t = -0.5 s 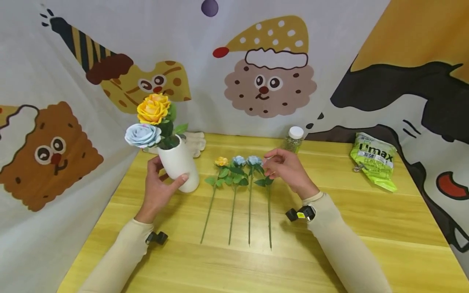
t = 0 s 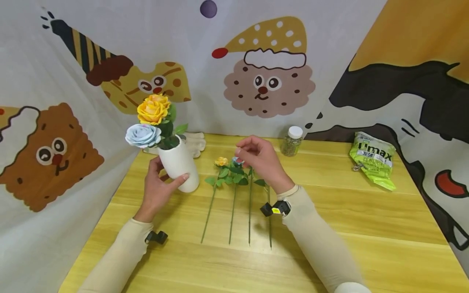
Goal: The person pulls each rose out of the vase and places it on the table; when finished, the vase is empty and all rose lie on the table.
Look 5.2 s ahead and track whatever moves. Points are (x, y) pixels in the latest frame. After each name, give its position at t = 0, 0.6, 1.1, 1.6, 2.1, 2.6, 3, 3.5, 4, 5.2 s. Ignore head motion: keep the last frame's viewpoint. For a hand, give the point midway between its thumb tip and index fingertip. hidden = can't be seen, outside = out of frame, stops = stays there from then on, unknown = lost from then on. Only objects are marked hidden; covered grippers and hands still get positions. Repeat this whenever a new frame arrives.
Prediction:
light blue rose: (144, 136) (144, 136) (144, 136) (145, 136) (147, 135) (152, 129) (160, 123) (201, 111) (222, 105) (272, 115)
right hand: (237, 149) (184, 150) (165, 147) (158, 145) (159, 148) (159, 144) (165, 136) (194, 117) (212, 112) (276, 117)

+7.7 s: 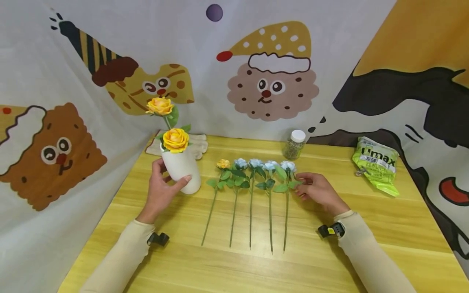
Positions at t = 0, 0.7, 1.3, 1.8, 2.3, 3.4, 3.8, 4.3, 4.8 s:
yellow rose: (175, 141) (175, 141) (175, 141) (175, 141) (175, 141) (176, 129) (178, 126) (184, 116) (217, 112)
right hand: (298, 181) (292, 162) (262, 151) (230, 146) (188, 146) (177, 132) (178, 135) (185, 129) (215, 115)

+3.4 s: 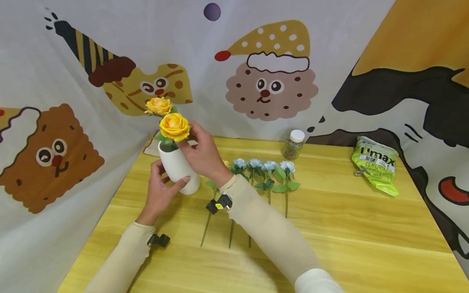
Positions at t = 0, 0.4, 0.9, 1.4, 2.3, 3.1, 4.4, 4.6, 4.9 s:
yellow rose: (174, 130) (176, 126) (182, 116) (216, 113) (234, 119) (260, 118) (305, 176) (308, 182) (308, 189)
right hand: (175, 132) (176, 135) (184, 129) (214, 116) (245, 116) (271, 116) (308, 165) (311, 170) (310, 177)

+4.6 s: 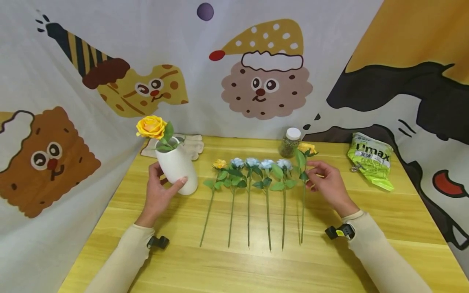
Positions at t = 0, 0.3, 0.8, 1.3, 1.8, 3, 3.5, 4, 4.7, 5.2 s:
yellow rose: (303, 179) (304, 186) stops
yellow rose: (155, 131) (155, 131) (155, 131) (155, 131) (155, 131) (155, 131) (155, 131) (150, 136) (158, 123) (185, 112)
right hand: (308, 168) (307, 175) (304, 178) (312, 175) (303, 163) (215, 130) (176, 130) (163, 143) (166, 133) (184, 121)

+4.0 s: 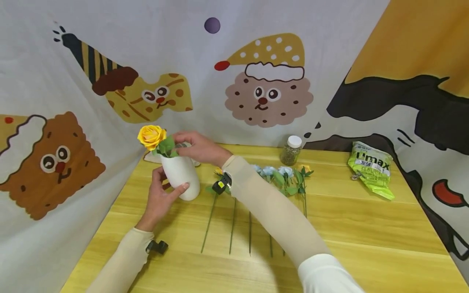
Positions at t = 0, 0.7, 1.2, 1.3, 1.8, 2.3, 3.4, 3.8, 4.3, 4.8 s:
yellow rose: (156, 141) (164, 128) (190, 118) (193, 119) (219, 112) (262, 118) (297, 172) (313, 178) (325, 186) (323, 195)
right hand: (168, 148) (172, 138) (190, 127) (193, 126) (222, 113) (267, 115) (305, 159) (320, 167) (331, 172) (329, 182)

